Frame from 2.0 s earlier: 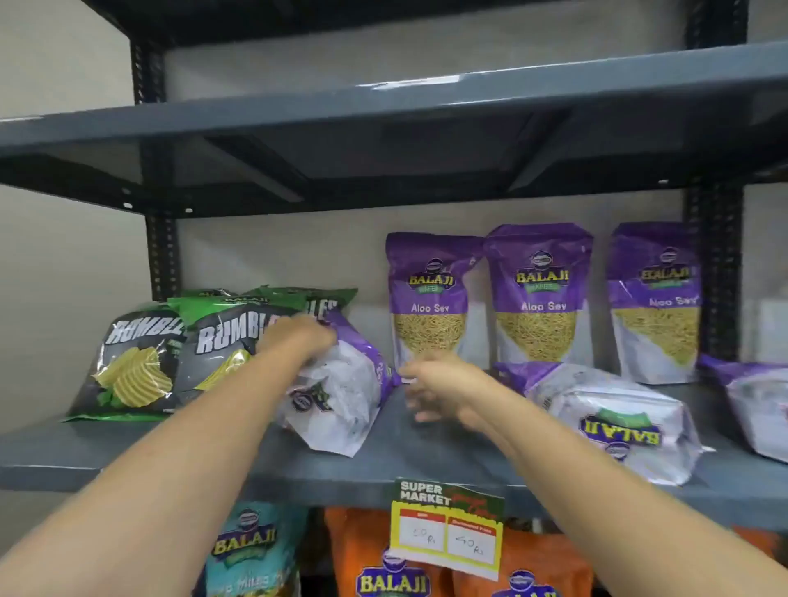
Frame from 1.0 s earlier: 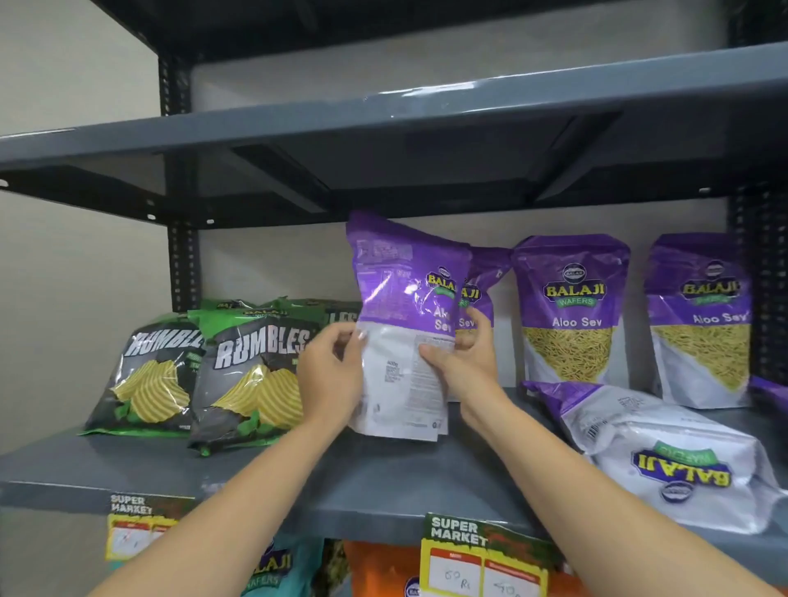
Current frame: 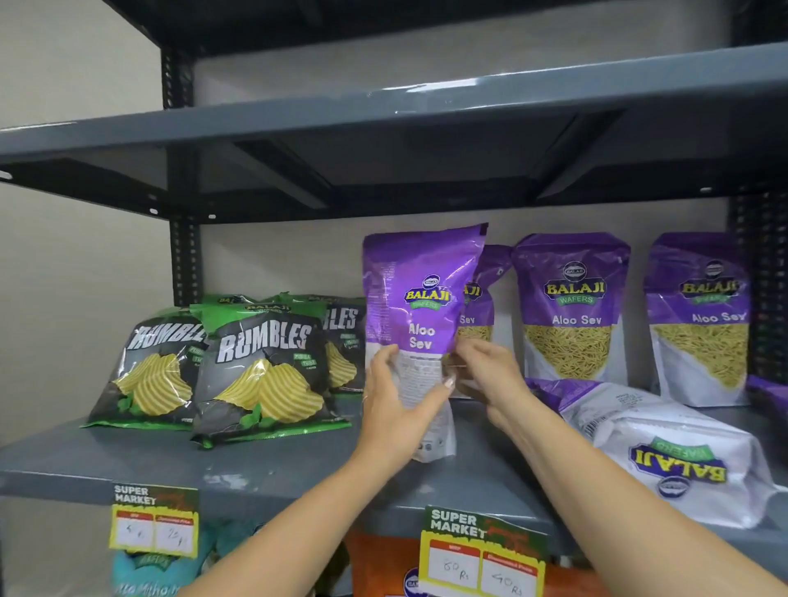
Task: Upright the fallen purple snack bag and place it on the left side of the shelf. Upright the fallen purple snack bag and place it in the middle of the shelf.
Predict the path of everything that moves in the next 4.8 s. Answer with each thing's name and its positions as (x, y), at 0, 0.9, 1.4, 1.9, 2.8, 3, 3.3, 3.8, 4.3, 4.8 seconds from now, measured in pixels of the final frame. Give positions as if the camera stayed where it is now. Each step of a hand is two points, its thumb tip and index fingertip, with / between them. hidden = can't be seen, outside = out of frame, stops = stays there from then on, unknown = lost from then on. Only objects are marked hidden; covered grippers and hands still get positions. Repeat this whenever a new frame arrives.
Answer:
purple Balaji Aloo Sev bag: (416, 338) (425, 342) (421, 340) (389, 348) (374, 350) stops
purple Balaji Aloo Sev bag: (659, 447) (659, 447) (659, 447) (659, 447) (656, 446) (649, 443) (611, 378) (594, 337) stops
left hand: (454, 388)/(405, 346) (414, 402)/(411, 377) (424, 406)/(405, 367) (388, 437)/(380, 386) (619, 368)/(599, 435) (631, 398)/(587, 414) (607, 378)/(554, 363) (599, 394)/(536, 332) (637, 430)/(598, 373) (632, 442)/(567, 378)
right hand: (451, 341)/(447, 350) (455, 321)/(469, 325) (444, 326)/(437, 333) (416, 355)/(432, 353) (655, 398)/(665, 418) (649, 395)/(663, 402) (632, 356)/(660, 327) (622, 369)/(666, 323) (650, 352)/(626, 344) (618, 353)/(615, 337)

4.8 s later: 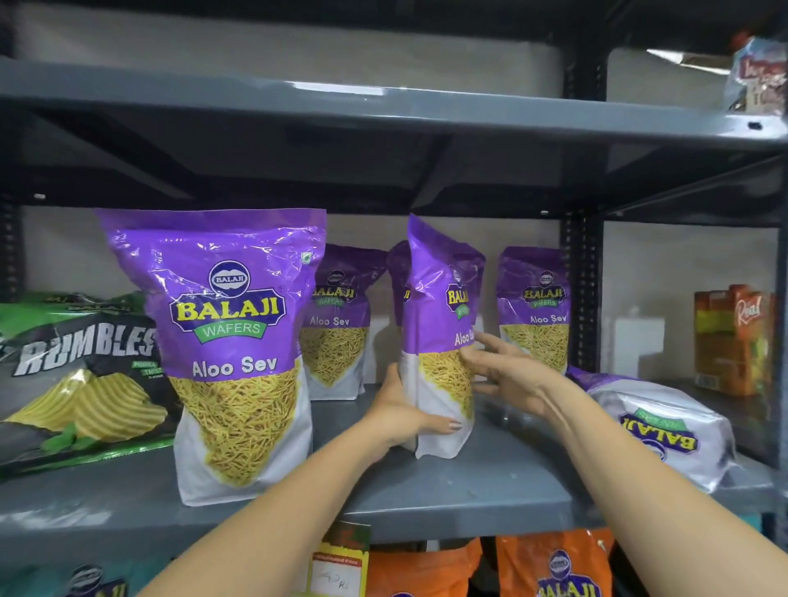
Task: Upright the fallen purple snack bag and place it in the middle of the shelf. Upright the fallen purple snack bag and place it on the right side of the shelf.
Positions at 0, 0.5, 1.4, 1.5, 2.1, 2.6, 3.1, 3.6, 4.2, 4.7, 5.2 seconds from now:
purple Balaji Aloo Sev bag: (441, 337) (444, 338) (426, 347) stops
purple Balaji Aloo Sev bag: (659, 426) (659, 426) (659, 426) (659, 426) (659, 426) (660, 421) (581, 330) (586, 331) (596, 338) (610, 333) (605, 334)
left hand: (462, 430)/(420, 375) (446, 413)/(412, 368) (420, 427)/(406, 393) (414, 431)/(398, 389) (596, 405)/(580, 379) (633, 381)/(601, 386) (592, 392)/(529, 345) (613, 401)/(588, 368) (650, 424)/(560, 379) (599, 429)/(560, 366) (625, 413)/(565, 369)
right hand: (457, 351)/(459, 337) (471, 311)/(470, 316) (441, 415)/(446, 381) (437, 420)/(444, 381) (665, 356)/(678, 361) (678, 387)/(711, 378) (617, 361)/(637, 318) (670, 352)/(624, 356) (611, 377)/(619, 383) (644, 335)/(633, 358) (644, 347)/(606, 356)

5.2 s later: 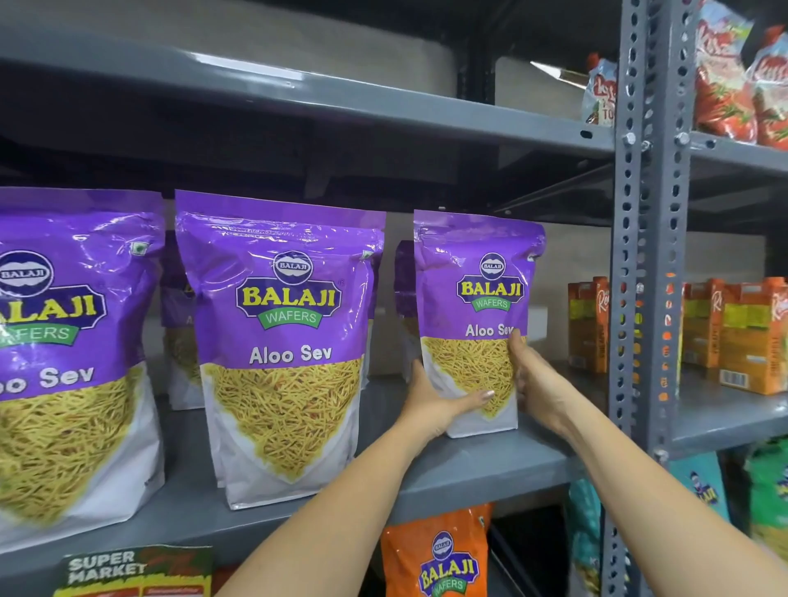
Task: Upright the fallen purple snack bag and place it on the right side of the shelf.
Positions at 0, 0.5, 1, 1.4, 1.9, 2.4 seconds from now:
purple Balaji Aloo Sev bag: (282, 347) (282, 347) (282, 347) (282, 347) (302, 351) (274, 348)
left hand: (491, 398)/(447, 359) (502, 415)/(453, 369) (495, 428)/(422, 352) (279, 433)/(191, 347) (297, 423)/(225, 354) outside
right hand: (505, 335)/(483, 345) (503, 363)/(489, 357) (542, 338)/(557, 322) (306, 442)/(364, 345) (302, 449)/(365, 339) (151, 437)/(172, 361)

